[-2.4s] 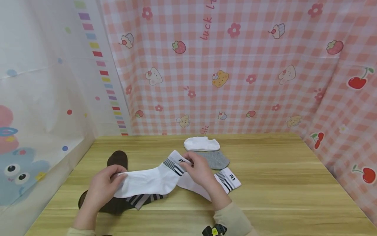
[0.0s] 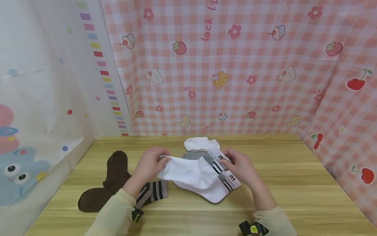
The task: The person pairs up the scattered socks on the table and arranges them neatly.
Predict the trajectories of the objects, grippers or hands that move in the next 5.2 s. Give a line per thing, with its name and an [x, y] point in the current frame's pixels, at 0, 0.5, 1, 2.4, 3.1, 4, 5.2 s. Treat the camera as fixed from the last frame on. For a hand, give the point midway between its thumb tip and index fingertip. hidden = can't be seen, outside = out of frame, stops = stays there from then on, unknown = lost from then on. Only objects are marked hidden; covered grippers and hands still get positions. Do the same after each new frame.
white sock with black stripes: [195, 173] [200, 176] [203, 180] [205, 184] stops
left hand: [170, 156] [177, 157] [184, 159] [186, 164] [185, 164] [184, 165] [179, 162]
right hand: [218, 158] [223, 159] [226, 163] [227, 169] [231, 174] [232, 175] [234, 174]

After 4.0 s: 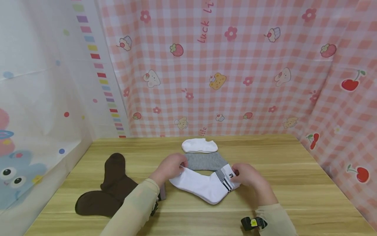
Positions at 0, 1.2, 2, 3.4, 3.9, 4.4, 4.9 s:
left hand: [182, 166] [177, 164] [174, 167] [163, 165] [156, 163] [148, 160] [140, 161]
right hand: [230, 176] [232, 174] [229, 169] [217, 161] [210, 158] [202, 158] [194, 159]

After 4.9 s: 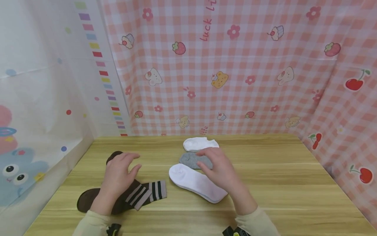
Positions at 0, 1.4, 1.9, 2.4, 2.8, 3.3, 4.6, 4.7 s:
brown sock with striped cuff: [127, 191] [127, 191] [127, 191] [127, 191] [127, 191] [127, 191] [120, 180] [120, 180]
left hand: [141, 159] [118, 161] [116, 157] [116, 155] [117, 149] [118, 148] [114, 153] [114, 153]
right hand: [196, 158] [165, 173] [158, 178] [151, 183] [149, 184] [145, 185] [148, 192] [148, 192]

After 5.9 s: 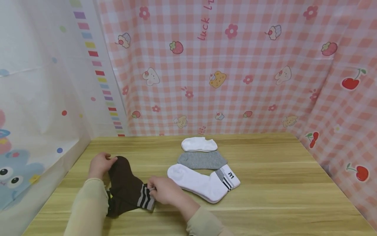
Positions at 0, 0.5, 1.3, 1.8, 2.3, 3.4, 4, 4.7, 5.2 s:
brown sock with striped cuff: [124, 186] [126, 185] [126, 180] [130, 176] [137, 173] [163, 166] [175, 167] [189, 174] [197, 185]
left hand: [115, 155] [117, 159] [112, 154] [115, 150] [118, 148] [138, 147] [146, 151] [159, 161] [164, 168]
right hand: [153, 188] [154, 187] [157, 179] [160, 174] [166, 164] [195, 151] [208, 149] [222, 154] [227, 162]

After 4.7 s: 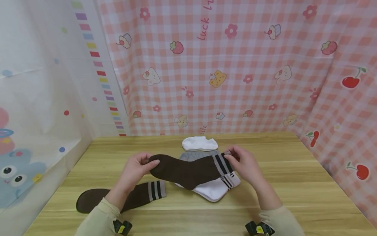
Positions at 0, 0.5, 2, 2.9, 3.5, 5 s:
brown sock with striped cuff: [190, 173] [197, 184] [210, 218] stops
left hand: [159, 160] [165, 167] [178, 190] [179, 192] [180, 194] [170, 186]
right hand: [222, 153] [228, 161] [235, 188] [239, 189] [241, 192] [234, 178]

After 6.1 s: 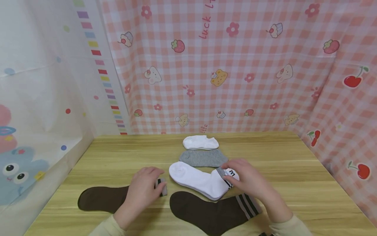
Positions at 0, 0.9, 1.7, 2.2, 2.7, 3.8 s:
left hand: [165, 175] [157, 171] [142, 167] [131, 167] [119, 169] [98, 174]
right hand: [220, 170] [207, 170] [192, 172] [180, 174] [171, 171] [153, 178]

